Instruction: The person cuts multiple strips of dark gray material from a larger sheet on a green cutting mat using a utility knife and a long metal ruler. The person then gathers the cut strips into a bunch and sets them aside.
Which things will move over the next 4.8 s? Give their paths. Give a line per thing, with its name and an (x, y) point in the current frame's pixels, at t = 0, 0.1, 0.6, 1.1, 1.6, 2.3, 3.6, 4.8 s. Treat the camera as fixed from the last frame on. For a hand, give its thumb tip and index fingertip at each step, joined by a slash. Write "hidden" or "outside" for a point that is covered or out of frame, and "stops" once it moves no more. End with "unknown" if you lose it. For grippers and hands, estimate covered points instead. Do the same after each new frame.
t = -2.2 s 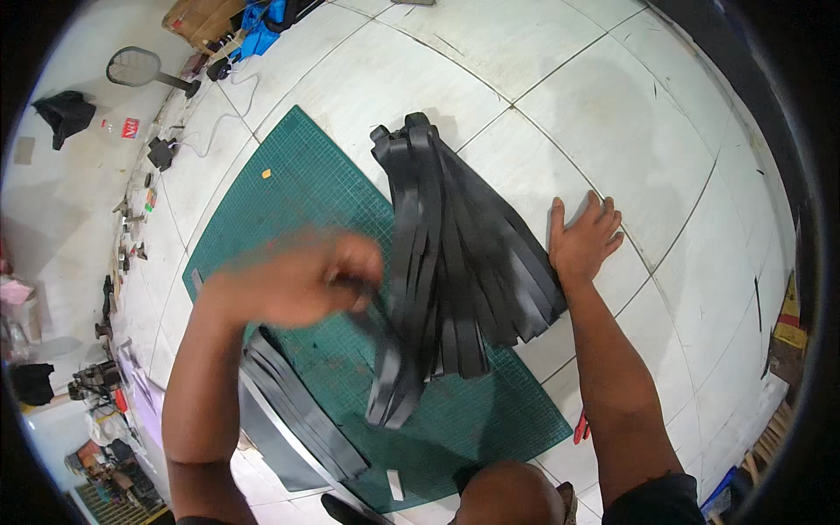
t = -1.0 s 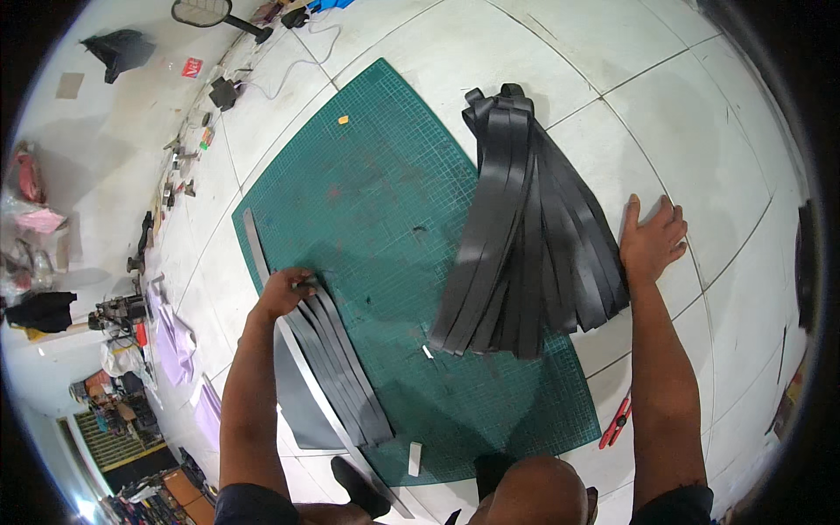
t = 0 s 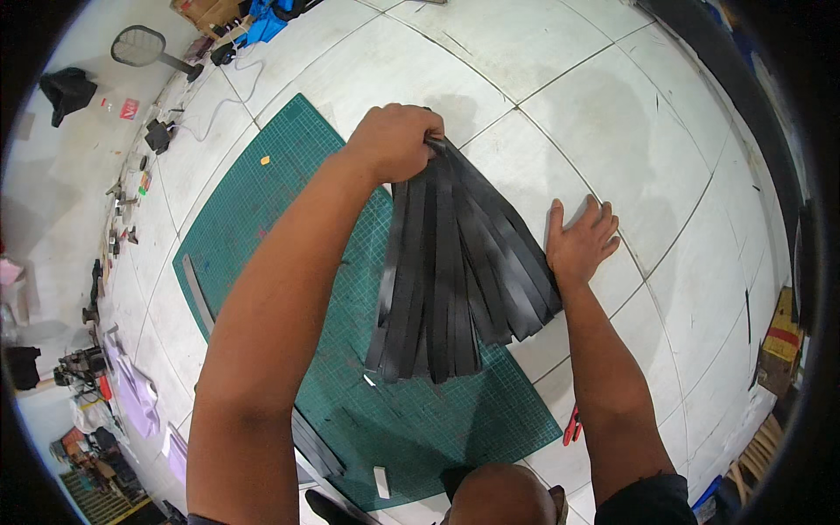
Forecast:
large bundle of dark gray strips: (453, 249) (453, 249) (453, 249) (453, 249) (453, 249) (453, 249) (452, 236) (539, 232)
small bunch of dark gray strips: (315, 446) (315, 446) (315, 446) (266, 414) (268, 413) (287, 425) hidden hidden
left hand: (430, 158)/(434, 137) (421, 158)/(427, 129) (238, 339)/(233, 315) (251, 348)/(243, 328) (256, 353)/(247, 328) (282, 390)/(276, 372) (450, 255)/(402, 248) (294, 372)/(289, 345)
right hand: (558, 207)/(598, 199) (559, 206)/(598, 198) (561, 203)/(599, 196) (564, 201)/(601, 194) (565, 201)/(602, 193) (562, 204)/(600, 197) (503, 238)/(531, 225) (580, 268)/(596, 241)

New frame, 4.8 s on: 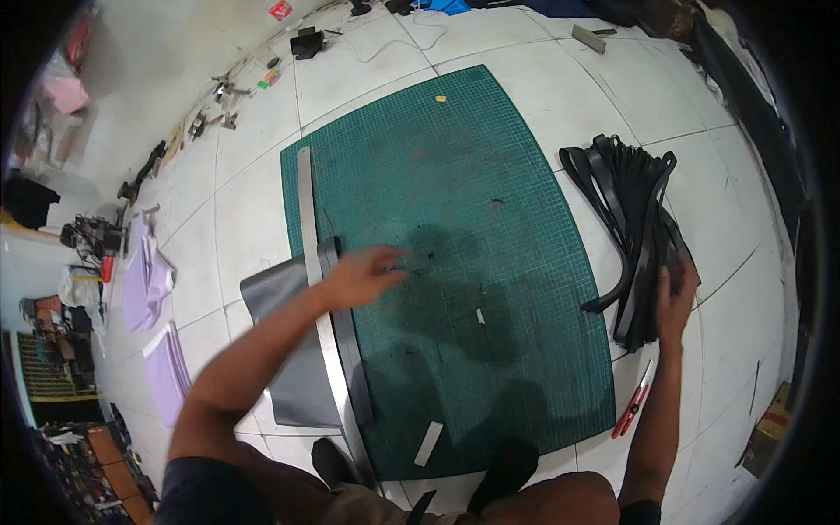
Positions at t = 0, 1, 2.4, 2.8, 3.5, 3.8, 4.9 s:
pair of dark gray strips: (348, 335) (358, 332) (515, 313) stops
left hand: (404, 284)/(402, 260) (346, 248)/(342, 237) (389, 213)/(377, 189) (318, 263)/(314, 240) (260, 305)/(252, 288) (262, 348)/(259, 340) (269, 349)/(264, 341)
right hand: (666, 269)/(678, 252) (433, 352)/(451, 321) (394, 440)/(424, 426) (354, 459)/(375, 438) (347, 406)/(367, 390) (353, 402)/(370, 390) (364, 391)/(373, 383)

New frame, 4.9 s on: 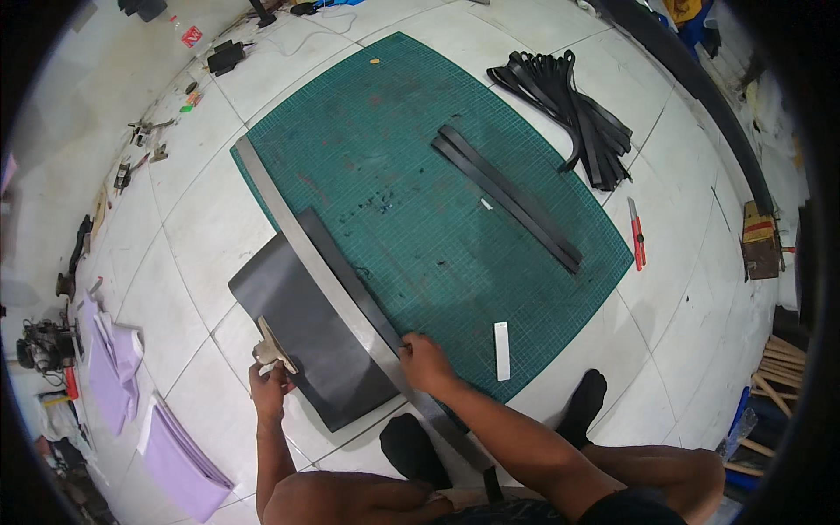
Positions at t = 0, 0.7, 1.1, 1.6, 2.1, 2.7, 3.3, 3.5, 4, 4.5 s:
long metal ruler: (346, 308) (434, 226) (442, 235) (452, 236) (443, 234) (448, 218) (462, 235) stops
dark gray sheet: (319, 323) (404, 258) (411, 256) (418, 252) (413, 256) (416, 260) (405, 246) stops
large metal clip: (272, 348) (353, 282) (351, 280) (354, 277) (351, 282) (354, 282) stops
white rectangular template: (501, 350) hidden hidden (521, 310) (532, 335) (525, 318) (618, 260) (590, 276) (605, 302) (605, 302)
red utility knife: (637, 235) (637, 235) (637, 235) (637, 235) (637, 235) (637, 235) (637, 235) (637, 235) (626, 237) (680, 219)
left hand: (278, 362)/(268, 360) (369, 311)/(349, 297) (366, 309)/(347, 297) (372, 307)/(349, 295) (370, 307)/(347, 297) (369, 305)/(347, 297) (329, 313)/(316, 305) (309, 321)/(294, 300) (225, 406)/(206, 369) (629, 295)/(618, 277)
right hand: (402, 349)/(405, 339) (499, 273)/(501, 267) (495, 275)/(500, 263) (521, 333)/(535, 312) (517, 352)/(535, 336) (515, 336)/(532, 318) (618, 276)/(615, 259) (593, 283)/(592, 271) (613, 252)/(619, 236) (664, 235)/(660, 225)

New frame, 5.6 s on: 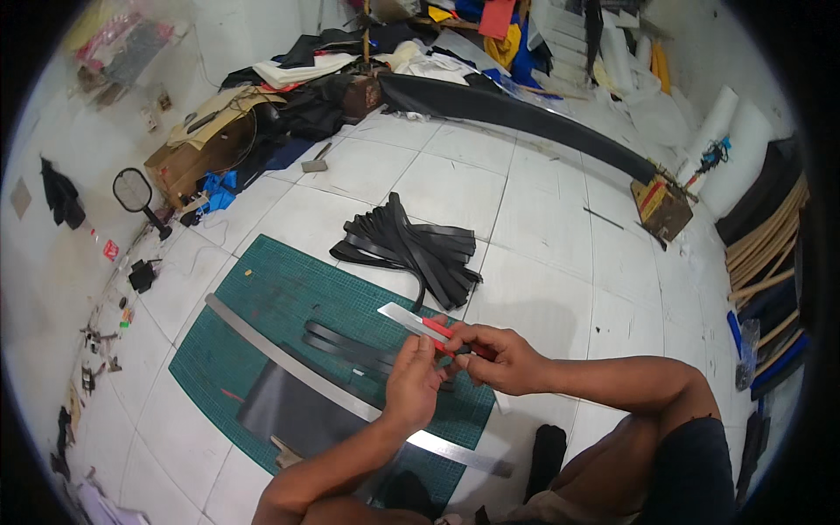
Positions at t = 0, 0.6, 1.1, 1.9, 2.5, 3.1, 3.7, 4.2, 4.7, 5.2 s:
red utility knife: (430, 329) (416, 332) (416, 332) (423, 343) (526, 359) (511, 353) (513, 354) (514, 348) (510, 344) (514, 341)
left hand: (420, 336)/(442, 318) (405, 334)/(426, 313) (399, 335)/(419, 318) (408, 343)/(425, 335) (405, 396)/(408, 395) (415, 403)/(417, 404) (422, 404)/(423, 406) (399, 412)/(399, 417) (393, 410)/(392, 417) (386, 432)/(382, 431)
right hand: (461, 363)/(448, 350) (457, 366)/(436, 348) (450, 380)/(435, 344) (445, 376)/(445, 358) (509, 359)/(514, 358) (508, 352)/(521, 360) (511, 350)/(521, 361) (500, 361)/(515, 359) (499, 357)/(510, 352) (500, 354)/(507, 354)

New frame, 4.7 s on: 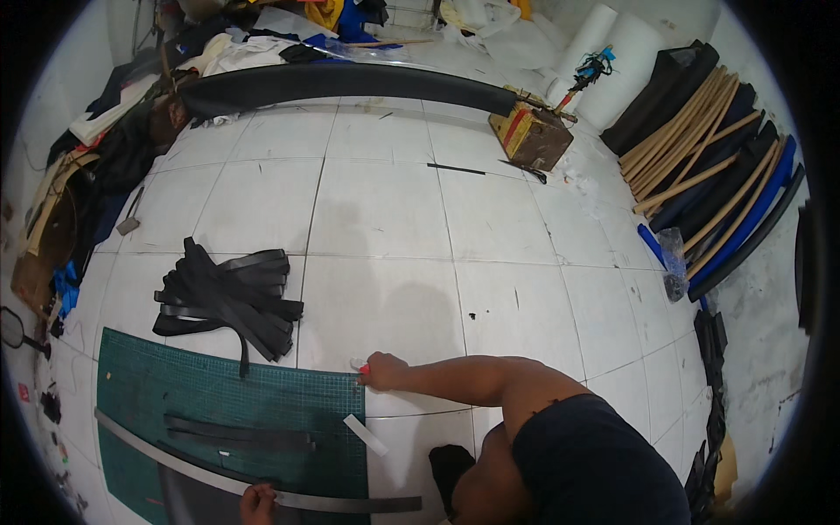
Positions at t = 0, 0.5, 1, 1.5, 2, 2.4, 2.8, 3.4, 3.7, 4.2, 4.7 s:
white rectangular template: (365, 436) (365, 436) (365, 436) (365, 436) (365, 436) (365, 436) (365, 436) (365, 436) (365, 436) (365, 427) (365, 418)
red utility knife: (364, 370) (367, 365) (503, 266) (432, 289) (276, 404) (237, 441) (236, 450) (239, 454) (244, 455) (279, 392) (309, 388)
left hand: (267, 488)/(272, 491) (276, 506)/(275, 503) (280, 505)/(281, 501) (281, 488)/(279, 482) (265, 467)/(264, 456) (216, 428)/(242, 408) (224, 444)/(245, 426) (232, 452)/(251, 436) (239, 452)/(257, 439) (191, 457)/(171, 450) (191, 463)/(169, 458)
right hand: (360, 384)/(373, 371) (359, 380)/(370, 375) (488, 252)/(490, 260) (425, 270)/(418, 282) (292, 416)/(298, 389) (253, 451)/(240, 429) (250, 460)/(237, 443) (256, 463)/(248, 446) (257, 465)/(254, 448) (287, 408)/(293, 388) (369, 406)/(386, 385)

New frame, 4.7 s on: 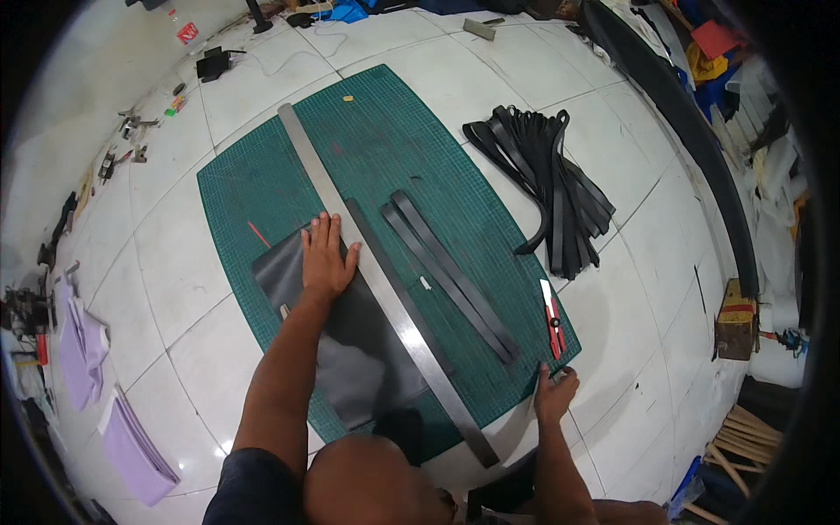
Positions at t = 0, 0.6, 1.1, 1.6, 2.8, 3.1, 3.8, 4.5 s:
long metal ruler: (379, 286) (383, 280) (373, 260) (372, 262) (383, 293) stops
white rectangular template: (558, 377) (495, 325) (370, 226) (371, 232) (472, 375) (459, 385) (472, 401) (488, 405)
left hand: (356, 244)/(334, 216) (353, 241)/(339, 216) (354, 246)/(344, 222) (352, 248)/(342, 224) (363, 262)/(335, 216) (364, 285)/(332, 216) (367, 287)/(332, 217) (366, 293)/(336, 226)
right hand: (549, 366)/(568, 366) (493, 325)/(503, 316) (364, 213)/(372, 211) (362, 221)/(370, 218) (467, 364)/(469, 358) (454, 376)/(458, 366) (466, 389)/(471, 380) (538, 332)/(547, 325)

